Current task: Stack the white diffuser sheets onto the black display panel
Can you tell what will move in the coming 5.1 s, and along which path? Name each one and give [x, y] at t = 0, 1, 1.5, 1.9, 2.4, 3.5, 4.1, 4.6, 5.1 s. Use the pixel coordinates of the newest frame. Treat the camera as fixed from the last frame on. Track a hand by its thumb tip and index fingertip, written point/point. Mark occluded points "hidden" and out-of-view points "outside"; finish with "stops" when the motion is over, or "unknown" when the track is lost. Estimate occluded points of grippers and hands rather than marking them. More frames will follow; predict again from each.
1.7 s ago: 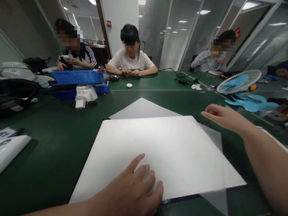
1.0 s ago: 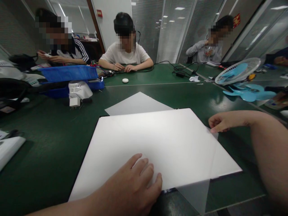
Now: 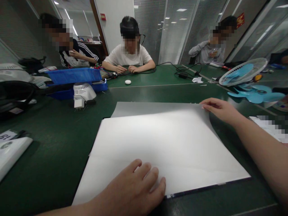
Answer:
translucent diffuser sheet: [158, 141] [155, 147] [153, 147] [153, 146] [153, 147] [154, 147] [154, 147] [157, 147] [157, 146]
left hand: [155, 194]/[164, 182] [155, 190]/[162, 185] [161, 191]/[164, 184] [160, 189]/[163, 185] [159, 191]/[163, 187] [153, 178]/[159, 169] [119, 126]/[116, 115] [120, 127]/[118, 118] [120, 127]/[118, 118]
right hand: [202, 107]/[200, 106] [192, 115]/[189, 113] [191, 113]/[188, 111] [193, 114]/[190, 110] [193, 114]/[190, 112] [198, 111]/[196, 111] [196, 112]/[195, 112] [195, 112]/[195, 113] [198, 114]/[194, 111]

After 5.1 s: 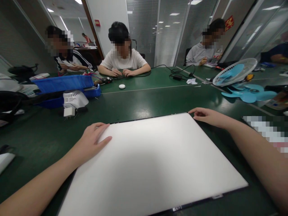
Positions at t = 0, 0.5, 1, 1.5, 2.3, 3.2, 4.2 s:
translucent diffuser sheet: [150, 154] [150, 155] [149, 153] [149, 156] [156, 160] [156, 155] [156, 160]
left hand: [110, 136]/[109, 126] [110, 135]/[109, 126] [109, 135]/[108, 126] [110, 136]/[109, 127] [134, 204]/[145, 176] [145, 206]/[153, 196] [142, 215]/[154, 195]
right hand: [192, 117]/[188, 114] [195, 117]/[189, 117] [186, 120]/[183, 111] [187, 122]/[184, 114] [187, 120]/[186, 115] stops

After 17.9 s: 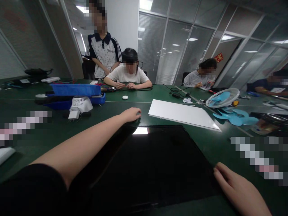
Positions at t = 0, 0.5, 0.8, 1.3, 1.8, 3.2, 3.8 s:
opaque white sheet: [181, 113] [182, 113] [180, 111] [142, 121] [145, 160] [144, 162] [146, 160]
left hand: [141, 115]/[141, 114] [157, 117]/[155, 115] [155, 108]/[153, 109] [112, 67]/[115, 76] [109, 128]/[106, 131] [104, 132]/[105, 126] [103, 130]/[105, 126]
right hand: [212, 170]/[215, 178] [212, 169]/[216, 178] [213, 169]/[216, 179] [252, 161]/[226, 154] [214, 156]/[218, 151] [196, 162]/[197, 154] [197, 162]/[198, 153]

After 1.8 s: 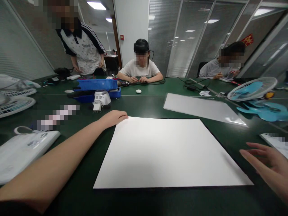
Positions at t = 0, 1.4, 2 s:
left hand: [128, 118]/[126, 121] [124, 122]/[124, 117] [124, 120]/[124, 117]
right hand: [241, 150]/[244, 145] [218, 155]/[217, 148] [219, 155]/[218, 147]

